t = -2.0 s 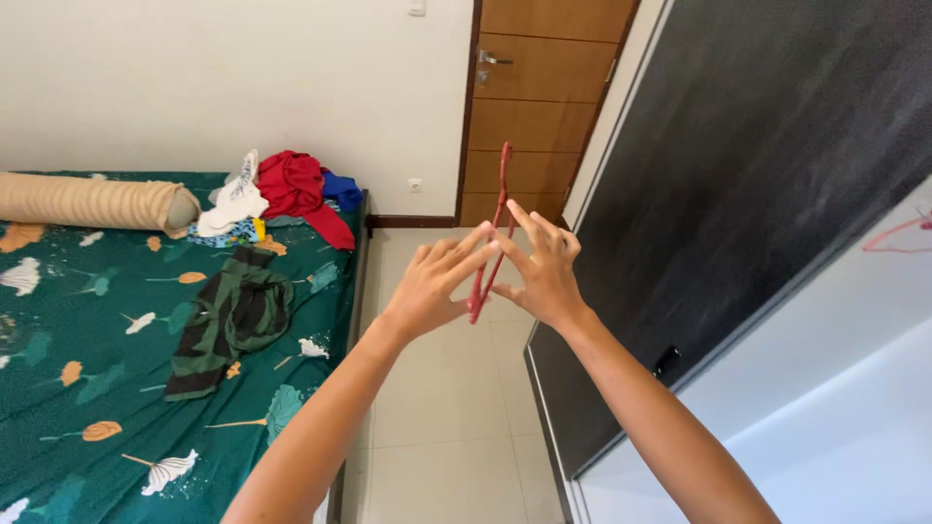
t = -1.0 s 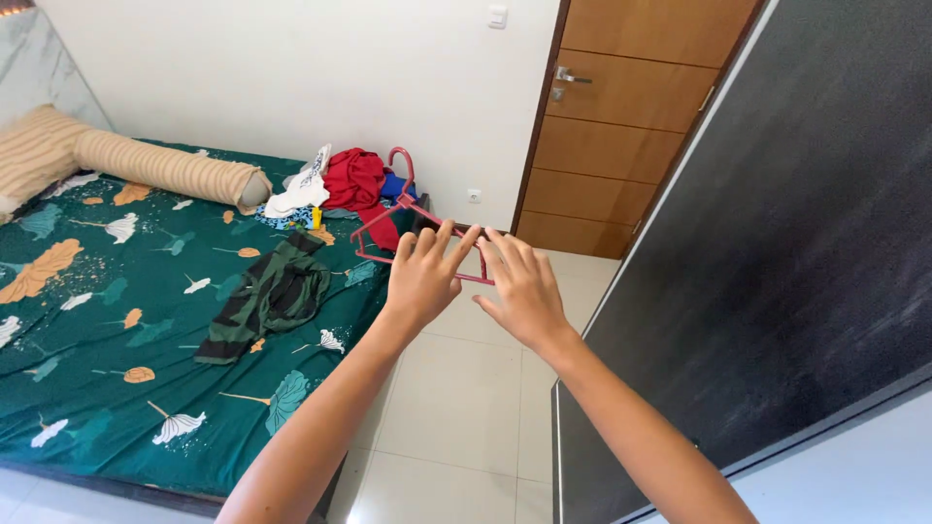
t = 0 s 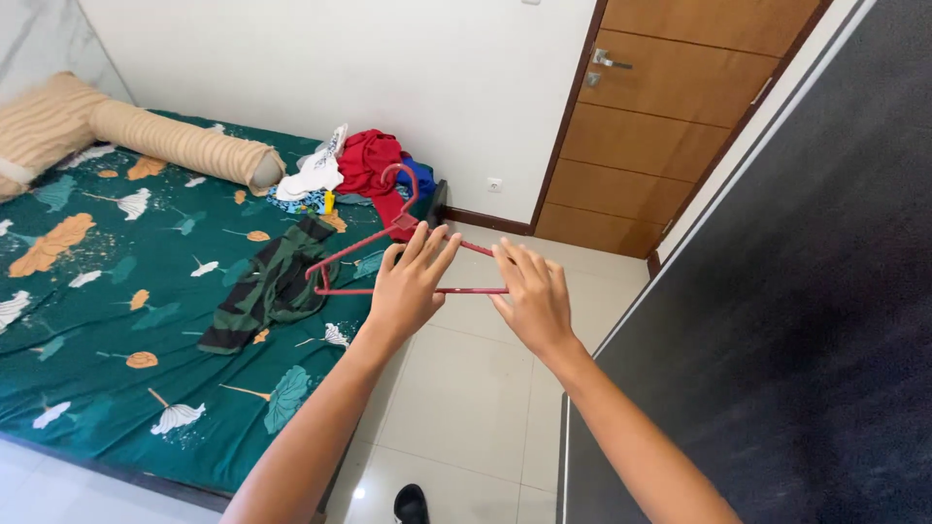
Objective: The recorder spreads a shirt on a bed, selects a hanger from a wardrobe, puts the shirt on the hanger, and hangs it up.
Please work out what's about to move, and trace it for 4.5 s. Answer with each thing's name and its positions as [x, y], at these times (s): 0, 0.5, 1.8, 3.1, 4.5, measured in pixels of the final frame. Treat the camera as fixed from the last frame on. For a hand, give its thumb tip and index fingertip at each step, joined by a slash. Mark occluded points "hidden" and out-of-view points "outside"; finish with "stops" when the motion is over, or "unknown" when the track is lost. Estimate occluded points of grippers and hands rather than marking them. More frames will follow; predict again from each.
red plastic hanger: [406, 247] [410, 190] [420, 134] [378, 102] [301, 103]
left hand: [434, 294]/[456, 236] [428, 238]/[435, 179] [402, 179]/[389, 128] [369, 146]/[345, 107] [315, 140]/[280, 113]
right hand: [494, 297]/[495, 248] [469, 230]/[474, 182] [462, 170]/[459, 123] [417, 125]/[404, 83] [347, 109]/[322, 83]

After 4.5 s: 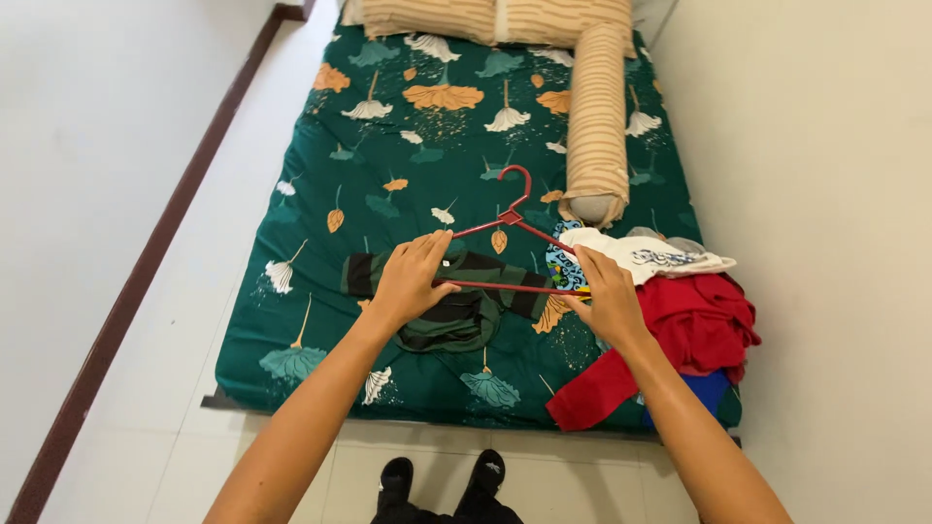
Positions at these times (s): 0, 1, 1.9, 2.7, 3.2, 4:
red plastic hanger: [507, 242] [475, 307] [458, 337] [453, 313] [449, 299] [442, 287]
left hand: [455, 292]/[449, 231] [425, 372]/[401, 313] [421, 380]/[401, 342] [430, 336]/[415, 317] [428, 322]/[413, 302] [431, 300]/[423, 291]
right hand: [563, 301]/[576, 247] [529, 357]/[545, 300] [500, 381]/[506, 337] [482, 335]/[487, 305] [476, 320]/[480, 290] [473, 307]/[479, 277]

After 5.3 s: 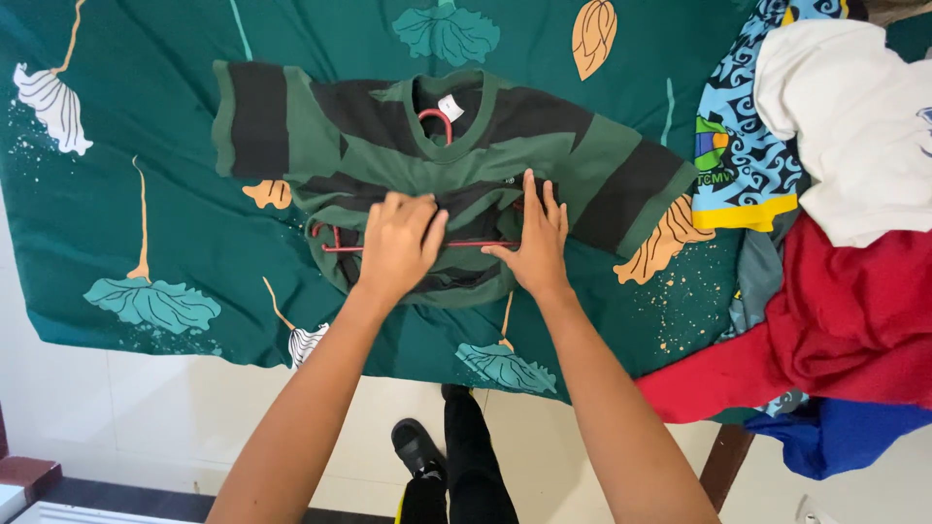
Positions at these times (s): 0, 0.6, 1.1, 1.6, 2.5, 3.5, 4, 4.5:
red plastic hanger: [430, 204] [430, 195] [420, 206] [435, 261] hidden hidden hidden hidden
green and black striped shirt: [437, 178] [452, 182] [449, 199] [463, 252] [266, 255] outside outside outside
left hand: [443, 218]/[435, 208] [429, 151]/[420, 110] [409, 160]/[413, 147] [399, 241]/[412, 219] unknown
right hand: [482, 253]/[529, 174] [485, 252]/[530, 176] [482, 278]/[533, 193] [462, 289]/[472, 224] unknown

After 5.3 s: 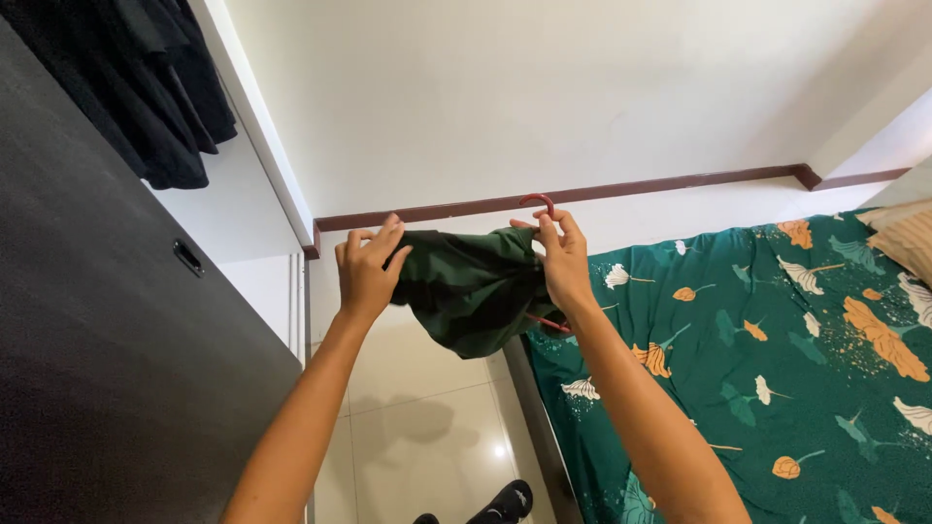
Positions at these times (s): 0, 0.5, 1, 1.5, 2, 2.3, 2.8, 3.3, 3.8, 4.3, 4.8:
red plastic hanger: [524, 262] [531, 262] [519, 255] [520, 258] [517, 256] [504, 258] [459, 272] [420, 270] [385, 265] [397, 267] [418, 273]
green and black striped shirt: [473, 287] [471, 287] [472, 286] [466, 294] [468, 292] [475, 303] [449, 323] [430, 320] [404, 305] [408, 311] [424, 325]
left hand: [409, 249]/[401, 225] [414, 275]/[414, 269] [414, 252]/[406, 230] [375, 235]/[375, 230] [374, 263]/[370, 254] [433, 251]/[427, 240] [471, 262]/[471, 243] [433, 242]/[434, 237] [395, 230]/[394, 225] [411, 232]/[410, 230] [439, 242]/[437, 240]
right hand: [544, 216]/[536, 218] [564, 216]/[557, 220] [537, 210]/[530, 215] [541, 214]/[534, 218] [535, 213]/[528, 214] [520, 217]/[512, 221] [473, 244]/[468, 232] [468, 280]/[464, 252] [487, 285]/[482, 269] [479, 278]/[482, 250] [473, 268]/[473, 264]

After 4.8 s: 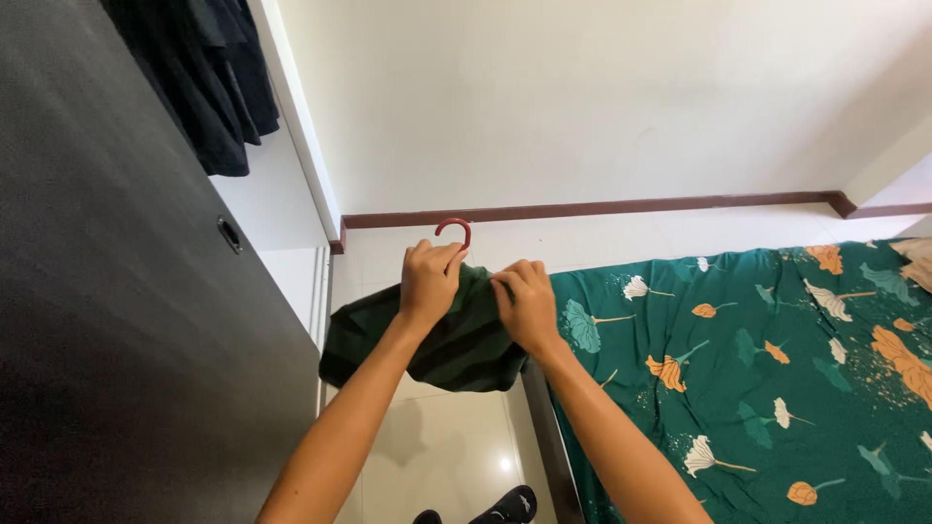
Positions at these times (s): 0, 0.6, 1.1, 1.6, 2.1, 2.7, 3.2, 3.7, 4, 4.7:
red plastic hanger: [441, 284] [446, 281] [460, 281] [449, 266] [448, 265] [438, 269] [437, 263] [433, 259] [430, 256] [459, 270]
green and black striped shirt: [444, 335] [449, 333] [451, 318] [454, 333] [449, 317] [449, 316] [456, 334] [436, 312] [436, 313] [450, 343]
left hand: [464, 254]/[462, 252] [461, 247]/[459, 244] [479, 248]/[476, 245] [467, 231]/[466, 228] [463, 230]/[462, 227] [455, 232]/[453, 229] [451, 227]/[447, 221] [450, 226]/[449, 220] [448, 223]/[447, 219] [476, 241]/[478, 235]
right hand: [495, 282]/[496, 278] [526, 311]/[528, 306] [513, 281]/[514, 262] [518, 288]/[521, 288] [537, 280]/[533, 265] [519, 276]/[519, 272] [547, 299]/[550, 281] [495, 275]/[500, 245] [501, 267]/[495, 253] [473, 265]/[476, 251]

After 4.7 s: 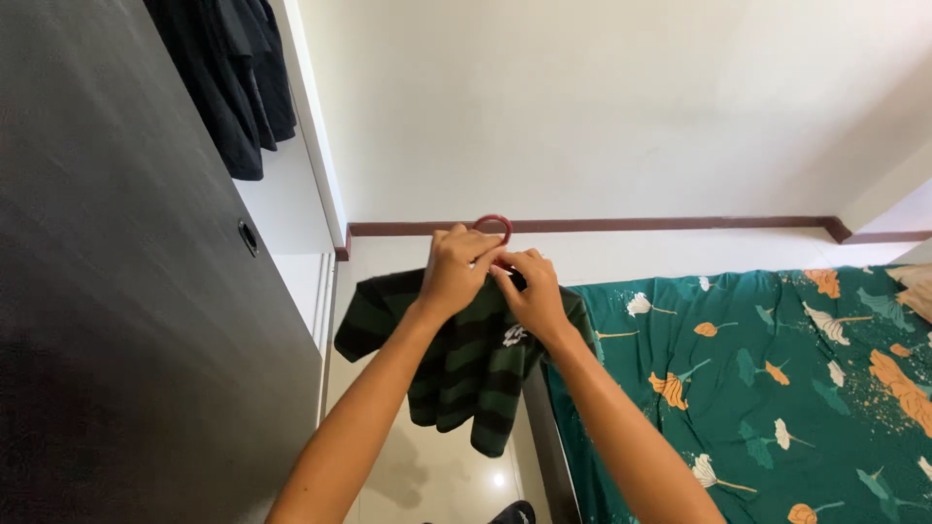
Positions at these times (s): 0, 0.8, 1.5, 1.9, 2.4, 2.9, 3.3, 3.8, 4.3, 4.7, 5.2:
red plastic hanger: [481, 277] [502, 270] [504, 269] [509, 260] [454, 241] [413, 232] [450, 230] [501, 240] [562, 237] [576, 227] [550, 216]
green and black striped shirt: [469, 346] [458, 323] [466, 331] [462, 320] [412, 305] [378, 303] [412, 294] [475, 299] [540, 284] [569, 274] [547, 272]
left hand: [499, 249]/[501, 243] [393, 270]/[396, 256] [419, 265]/[423, 252] [380, 260]/[382, 240] [322, 265]/[323, 250] [318, 254]/[319, 238] [358, 244]/[362, 233] [446, 241]/[443, 230] [537, 237]/[541, 228] [577, 226]/[591, 193] [553, 209]/[561, 191]
right hand: [494, 272]/[497, 258] [516, 258]/[515, 257] [519, 255]/[517, 254] [521, 243]/[517, 242] [467, 222]/[463, 220] [422, 215]/[415, 214] [461, 214]/[456, 216] [513, 224]/[509, 225] [574, 224]/[572, 223] [580, 216]/[576, 212] [556, 210]/[553, 202]

